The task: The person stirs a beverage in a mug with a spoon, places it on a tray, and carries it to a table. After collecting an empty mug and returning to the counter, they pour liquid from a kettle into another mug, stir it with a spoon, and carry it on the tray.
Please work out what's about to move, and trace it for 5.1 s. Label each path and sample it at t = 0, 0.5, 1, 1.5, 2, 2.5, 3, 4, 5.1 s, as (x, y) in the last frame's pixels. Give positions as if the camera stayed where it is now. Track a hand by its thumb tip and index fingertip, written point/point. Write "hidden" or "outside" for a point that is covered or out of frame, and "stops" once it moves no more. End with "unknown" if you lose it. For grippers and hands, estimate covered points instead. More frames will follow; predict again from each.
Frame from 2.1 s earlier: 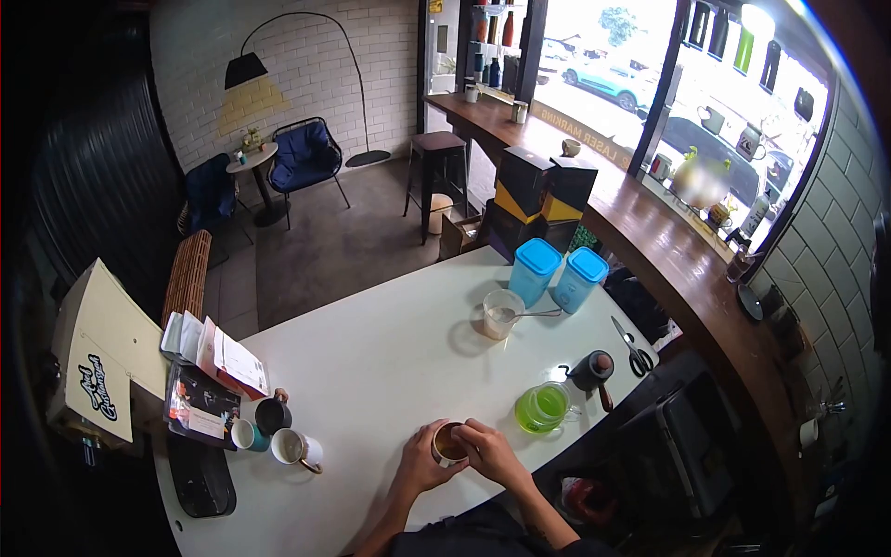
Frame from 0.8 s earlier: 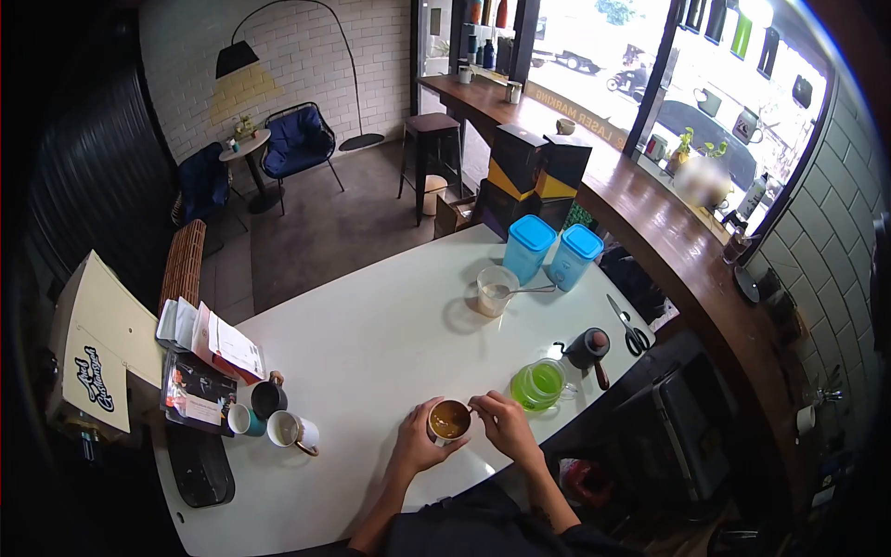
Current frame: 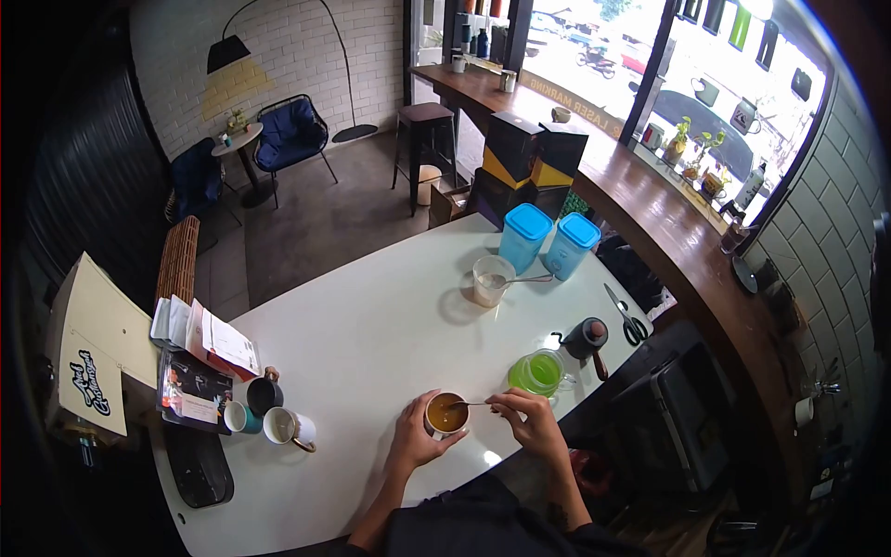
metal spoon: (473, 404) (476, 409) (572, 368) (559, 381) (547, 387) (553, 383) hidden hidden hidden
right hand: (499, 406)/(490, 399) (510, 408)/(500, 404) (608, 376)/(596, 374) (575, 383)/(571, 378) (555, 383)/(552, 384) (566, 387)/(561, 382) (536, 415)/(532, 417) outside (523, 530)/(511, 534)

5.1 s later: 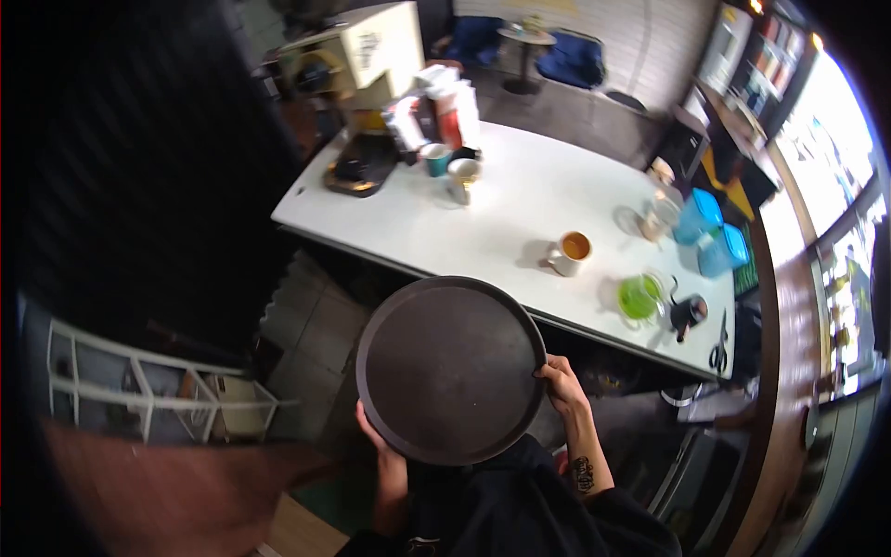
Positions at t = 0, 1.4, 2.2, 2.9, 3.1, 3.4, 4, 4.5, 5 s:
white mug with brown drink: (571, 253) (572, 248) (477, 283) (305, 305) (272, 294) (236, 260) (229, 193) (259, 157) (310, 105)
round dark brown tray: (451, 370) (476, 337) (478, 313) (302, 307) (270, 296) (233, 263) (223, 195) (254, 156) (304, 104)
left hand: (370, 411)/(377, 390) (432, 396)/(422, 391) (431, 367)/(406, 356) (256, 361)/(262, 348) (234, 355)/(237, 345) (205, 304)/(206, 298) (201, 205)/(202, 210) (239, 153)/(245, 151) (291, 98)/(295, 99)
right hand: (536, 374)/(526, 367) (575, 262)/(564, 277) (494, 305)/(490, 318) (350, 262)/(360, 256) (303, 250)/(310, 244) (266, 223)/(271, 223) (251, 172)/(256, 173) (276, 153)/(280, 154) (326, 104)/(329, 104)

